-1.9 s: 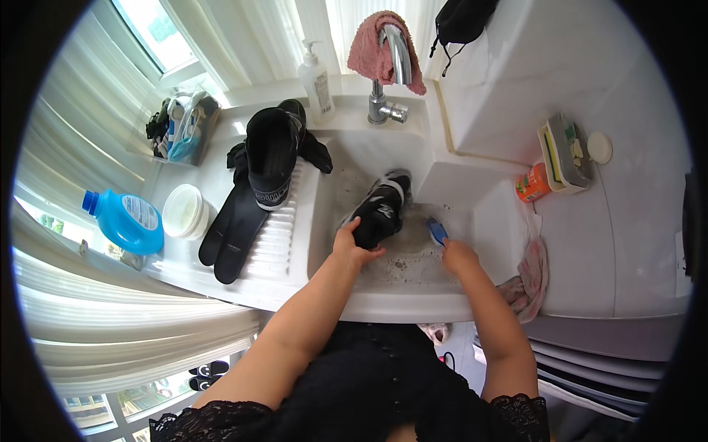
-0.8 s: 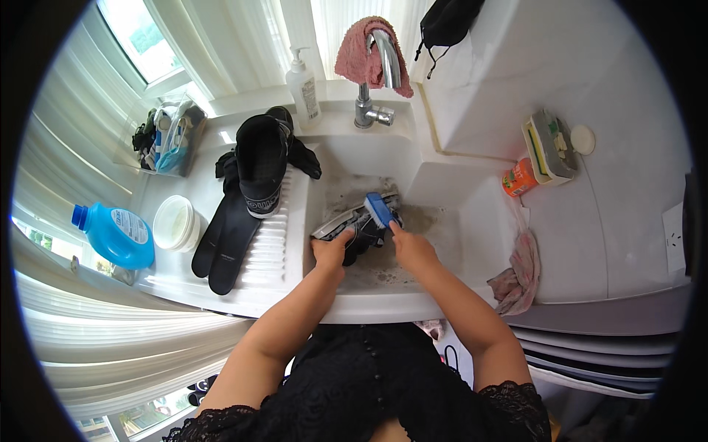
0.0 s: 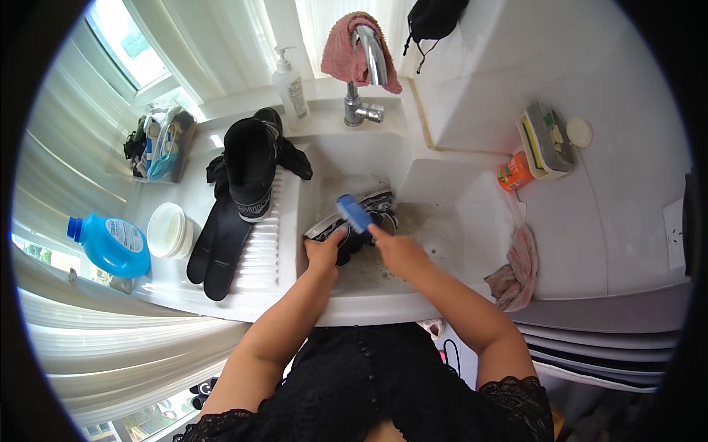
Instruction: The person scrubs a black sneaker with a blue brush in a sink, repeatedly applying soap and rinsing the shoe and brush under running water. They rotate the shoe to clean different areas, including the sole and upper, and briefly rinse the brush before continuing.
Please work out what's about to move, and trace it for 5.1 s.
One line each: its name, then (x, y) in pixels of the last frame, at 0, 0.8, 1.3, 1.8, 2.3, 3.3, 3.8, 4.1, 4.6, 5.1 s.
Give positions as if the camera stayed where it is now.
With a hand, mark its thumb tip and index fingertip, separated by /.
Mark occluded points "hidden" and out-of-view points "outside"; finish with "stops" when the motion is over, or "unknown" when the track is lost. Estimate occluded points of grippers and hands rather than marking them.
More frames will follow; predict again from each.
black sneaker with white trim: (351, 221) (351, 238) (353, 236) (352, 232) (348, 212) stops
blue scrub brush: (358, 217) (401, 216) (394, 214) (437, 222) (357, 212) (338, 218) (419, 234) (367, 229) (369, 215) (378, 207)
left hand: (343, 231)/(322, 229) (340, 249)/(325, 250) (338, 245)/(333, 248) (337, 240)/(333, 244) (345, 228)/(336, 224) (345, 230)/(326, 219) (342, 226)/(331, 218) (332, 218)/(337, 221) stops
right hand: (379, 245)/(372, 227) (411, 235)/(407, 223) (408, 236)/(403, 224) (441, 241)/(438, 230) (380, 238)/(371, 219) (368, 240)/(359, 223) (425, 251)/(421, 241) (395, 255)/(387, 238) (390, 241)/(383, 224) (389, 238)/(383, 221)

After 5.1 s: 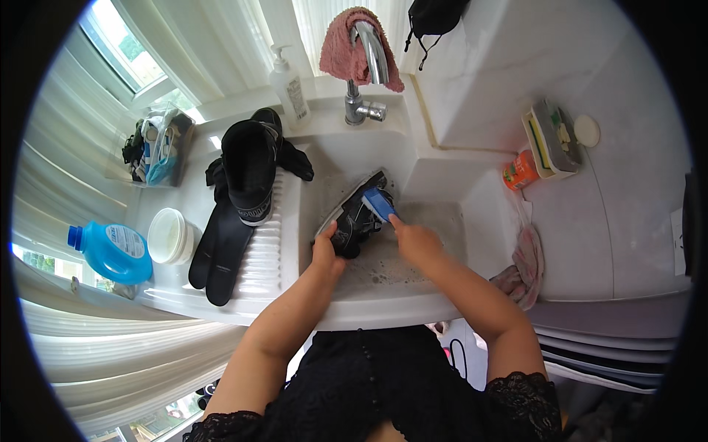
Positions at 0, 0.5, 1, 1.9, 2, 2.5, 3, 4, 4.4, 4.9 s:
black sneaker with white trim: (356, 211) (359, 210) (357, 211) (344, 209) (340, 215) (338, 218) (342, 218) (364, 212) (370, 220) (375, 217)
blue scrub brush: (382, 208) (427, 239) (376, 221) (413, 233) (394, 222) (344, 236) (394, 221) (381, 191) (417, 186) (433, 167)
left hand: (332, 221)/(344, 222) (326, 220)/(341, 226) (326, 224)/(349, 227) (347, 223)/(349, 243) (329, 218)/(332, 226) (335, 237)/(337, 232) (313, 222)/(339, 221) (342, 232)/(358, 221) (348, 239)/(367, 225) (336, 239)/(371, 220)
right hand: (392, 240)/(386, 222) (434, 255)/(430, 244) (399, 252)/(393, 234) (419, 247)/(417, 240) (409, 244)/(403, 233) (362, 255)/(353, 241) (415, 245)/(407, 230) (401, 230)/(396, 207) (430, 226)/(427, 201) (416, 213)/(444, 171)

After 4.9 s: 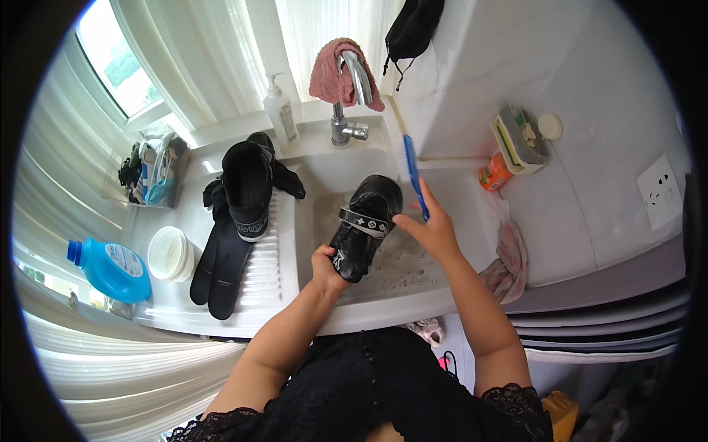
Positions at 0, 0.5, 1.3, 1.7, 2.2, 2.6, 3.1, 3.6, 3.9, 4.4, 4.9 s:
black sneaker with white trim: (365, 227) (364, 246) (345, 248) (349, 245) (343, 254) (342, 252) (358, 238) (363, 220) (378, 225) (388, 229) (385, 231)
blue scrub brush: (414, 175) (337, 181) (348, 234) (366, 225) (349, 227) (374, 235) (392, 214) (374, 226) (380, 219) (390, 207) (376, 195)
left hand: (330, 248)/(361, 230) (340, 241)/(324, 195) (320, 243)/(317, 205) (324, 237)/(324, 203) (315, 242)/(320, 212) (313, 245)/(317, 217) (336, 241)/(320, 198) (354, 226)/(328, 193) (372, 232)/(348, 193) (386, 231)/(363, 194) (376, 237)/(358, 193)
right hand: (402, 217)/(424, 177) (365, 234)/(353, 181) (377, 270)/(368, 247) (385, 260)/(379, 239) (374, 267)/(368, 246) (387, 264)/(382, 247) (406, 242)/(402, 225) (405, 266)/(392, 244) (406, 259)/(396, 237) (415, 256)/(402, 232) (404, 232)/(394, 210)

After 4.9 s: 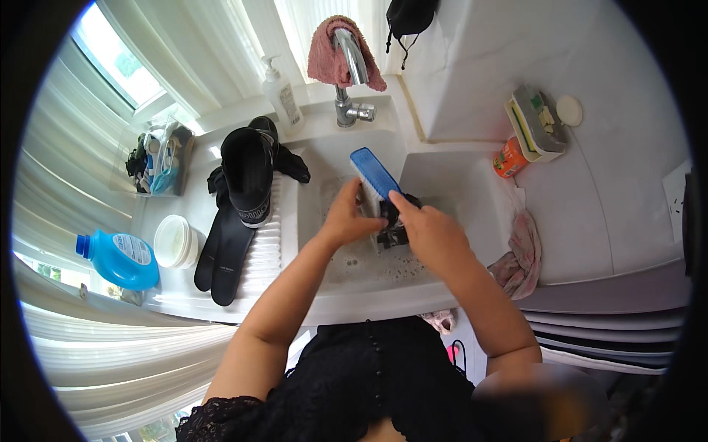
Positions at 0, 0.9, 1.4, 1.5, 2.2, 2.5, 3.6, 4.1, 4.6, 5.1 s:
black sneaker with white trim: (391, 218) (352, 230) (340, 234) (341, 231) (337, 229) (334, 232) (343, 230) (339, 230) (340, 228) (341, 222)
blue scrub brush: (379, 180) (380, 205) (361, 208) (367, 204) (375, 208) (355, 212) (415, 226) (382, 221) (416, 218) (368, 209)
left hand: (381, 224)/(363, 177) (339, 229)/(348, 195) (324, 229)/(333, 199) (322, 226)/(331, 196) (313, 238)/(303, 208) (312, 241)/(303, 210) (314, 236)/(305, 206) (310, 242)/(298, 212) (311, 240)/(301, 208) (324, 235)/(307, 202)
right hand: (408, 220)/(399, 196) (403, 246)/(396, 220) (388, 255)/(379, 228) (388, 250)/(381, 223) (395, 239)/(388, 221) (371, 247)/(365, 226) (418, 239)/(413, 229) (394, 241)/(389, 229) (420, 234)/(415, 223) (383, 242)/(378, 220)

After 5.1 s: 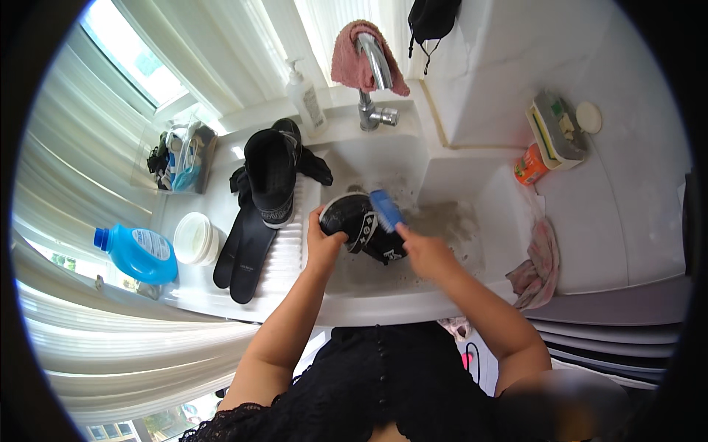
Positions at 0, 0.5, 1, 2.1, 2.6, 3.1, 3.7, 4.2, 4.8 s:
black sneaker with white trim: (362, 225) (381, 224) (371, 221) (366, 218) (369, 215) (367, 216) (361, 220) stops
blue scrub brush: (388, 213) (440, 222) (367, 232) (443, 243) (359, 230) (390, 235) (382, 239) (400, 215) (392, 196)
left hand: (344, 237)/(328, 204) (369, 246)/(340, 196) (357, 257)/(328, 223) (364, 253)/(330, 225) (368, 251)/(331, 228) (372, 254)/(345, 241) (364, 258)/(340, 236) (362, 260)/(342, 238) (363, 259)/(346, 238)
right hand: (403, 247)/(398, 225) (448, 238)/(445, 225) (393, 266)/(380, 244) (452, 258)/(447, 247) (396, 264)/(381, 244) (417, 273)/(402, 251) (409, 269)/(399, 251) (412, 246)/(405, 228) (398, 213)/(395, 200)

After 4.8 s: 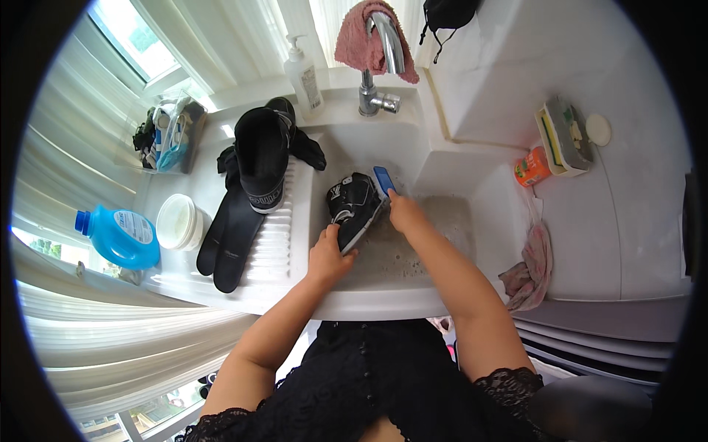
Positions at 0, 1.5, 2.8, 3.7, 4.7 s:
blue scrub brush: (386, 185) (381, 192) (384, 212) (412, 224) (364, 211)
left hand: (353, 250)/(337, 227) (349, 254)/(335, 229) (356, 260)/(340, 238) (340, 223)/(333, 223) (343, 237)/(336, 236)
right hand: (391, 203)/(389, 189) (392, 220)/(387, 204) (391, 238)/(387, 221) (425, 255)/(422, 241) (387, 237)/(380, 218)

